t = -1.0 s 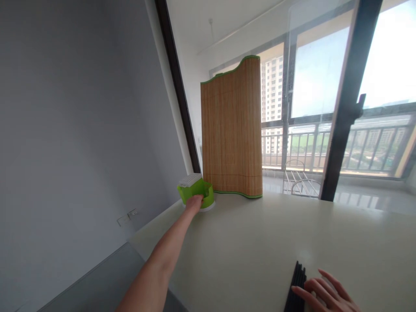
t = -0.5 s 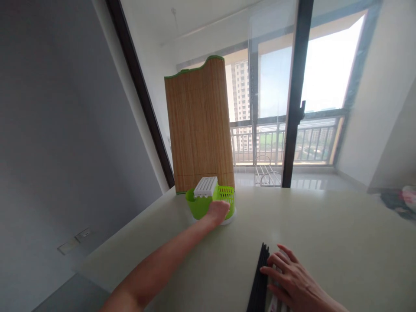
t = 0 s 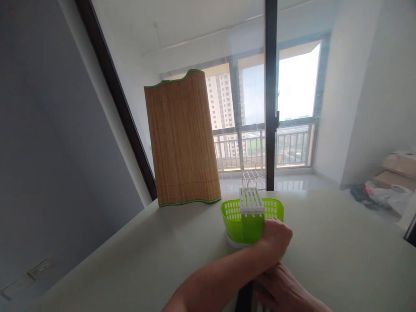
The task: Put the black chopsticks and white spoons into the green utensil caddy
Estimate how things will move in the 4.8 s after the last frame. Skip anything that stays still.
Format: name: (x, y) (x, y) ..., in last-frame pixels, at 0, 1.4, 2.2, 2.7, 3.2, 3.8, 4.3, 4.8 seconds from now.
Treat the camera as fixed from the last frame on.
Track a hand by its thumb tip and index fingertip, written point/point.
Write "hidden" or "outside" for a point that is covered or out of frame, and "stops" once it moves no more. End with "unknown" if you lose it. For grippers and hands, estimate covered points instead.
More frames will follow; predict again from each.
pair of black chopsticks: hidden (251, 283) (237, 278) (233, 274) (223, 271) (226, 253) (226, 260) (222, 238)
left hand: (282, 232)/(280, 235) (252, 308)/(247, 293) (228, 292)/(233, 282) (219, 276)/(228, 277) (215, 274)/(221, 276) (230, 252)/(230, 248) (228, 258)/(231, 256) (224, 236)/(226, 234)
right hand: (259, 293)/(248, 276) (256, 295)/(257, 298) (256, 295)/(256, 296) (251, 284)/(255, 287) (256, 287)/(258, 292) (228, 277)/(222, 268) (230, 274)/(228, 272) (240, 275)/(234, 269)

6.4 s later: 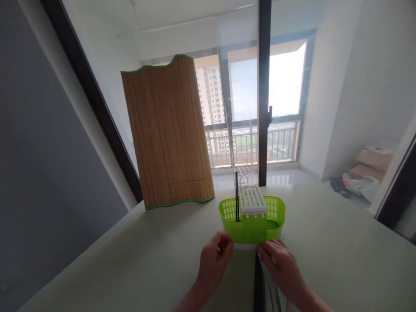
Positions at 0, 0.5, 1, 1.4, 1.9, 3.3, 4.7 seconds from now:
pair of black chopsticks: hidden (251, 288) (234, 276) (218, 270) (237, 263) (234, 198) (235, 200)
left hand: (231, 243)/(232, 246) (251, 290)/(247, 281) (231, 280)/(235, 271) (216, 266)/(222, 266) (239, 264)/(242, 262) (235, 191)/(235, 192) (241, 256)/(241, 254)
right hand: (259, 248)/(261, 259) (262, 245)/(263, 257) (260, 250)/(262, 260) (249, 275)/(249, 282) (243, 297)/(244, 296) (248, 282)/(242, 282) (254, 260)/(261, 275)

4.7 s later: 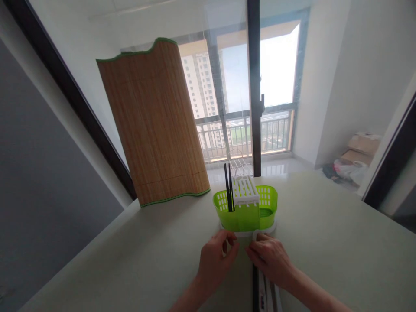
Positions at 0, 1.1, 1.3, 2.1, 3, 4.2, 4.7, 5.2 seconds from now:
pair of black chopsticks: (255, 282) (223, 252) (235, 249) (187, 180) (224, 190) (222, 193) (222, 193) hidden
white spoon: (257, 237) (257, 237) (257, 237) (257, 237) (257, 237) (252, 238) (237, 184) (226, 191)
left hand: (235, 244)/(235, 243) (216, 256)/(223, 255) (233, 251)/(239, 248) (198, 186)/(197, 181) (226, 184)/(223, 178) (255, 252)/(253, 254) (232, 237)/(242, 242) (253, 258)/(257, 258)
right hand: (248, 247)/(255, 260) (243, 263)/(246, 270) (239, 280)/(238, 270) (243, 269)/(234, 262) (244, 270)/(238, 269) (253, 226)/(257, 237) (251, 172)/(249, 170) (226, 182)/(232, 186)

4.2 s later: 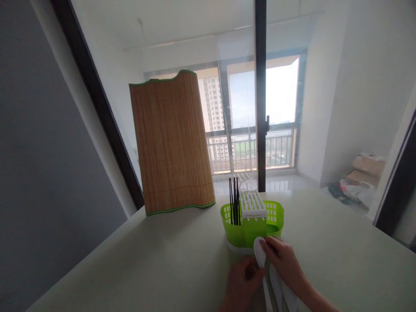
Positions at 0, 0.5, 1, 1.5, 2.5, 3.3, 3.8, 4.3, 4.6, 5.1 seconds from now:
white spoon: (261, 255) (250, 197) (235, 204) (227, 211) stops
white spoon: (275, 279) (275, 279) (275, 279) (275, 279) (275, 276) (232, 195) (232, 208) (229, 209) stops
left hand: (263, 271)/(260, 274) (241, 252)/(250, 259) (261, 277)/(265, 278) (262, 280)/(265, 279) (261, 280)/(265, 286) (267, 293)/(267, 294) (268, 295)/(268, 295) (268, 294)/(268, 295) (265, 291)/(267, 295) (266, 296)/(263, 298)
right hand: (261, 242)/(265, 254) (262, 187)/(259, 185) (235, 195)/(240, 199) (234, 195)/(237, 195) (273, 259)/(274, 267) (235, 185)/(237, 187) (230, 200)/(233, 204) (263, 230)/(261, 231) (291, 273)/(286, 267) (287, 275)/(292, 287)

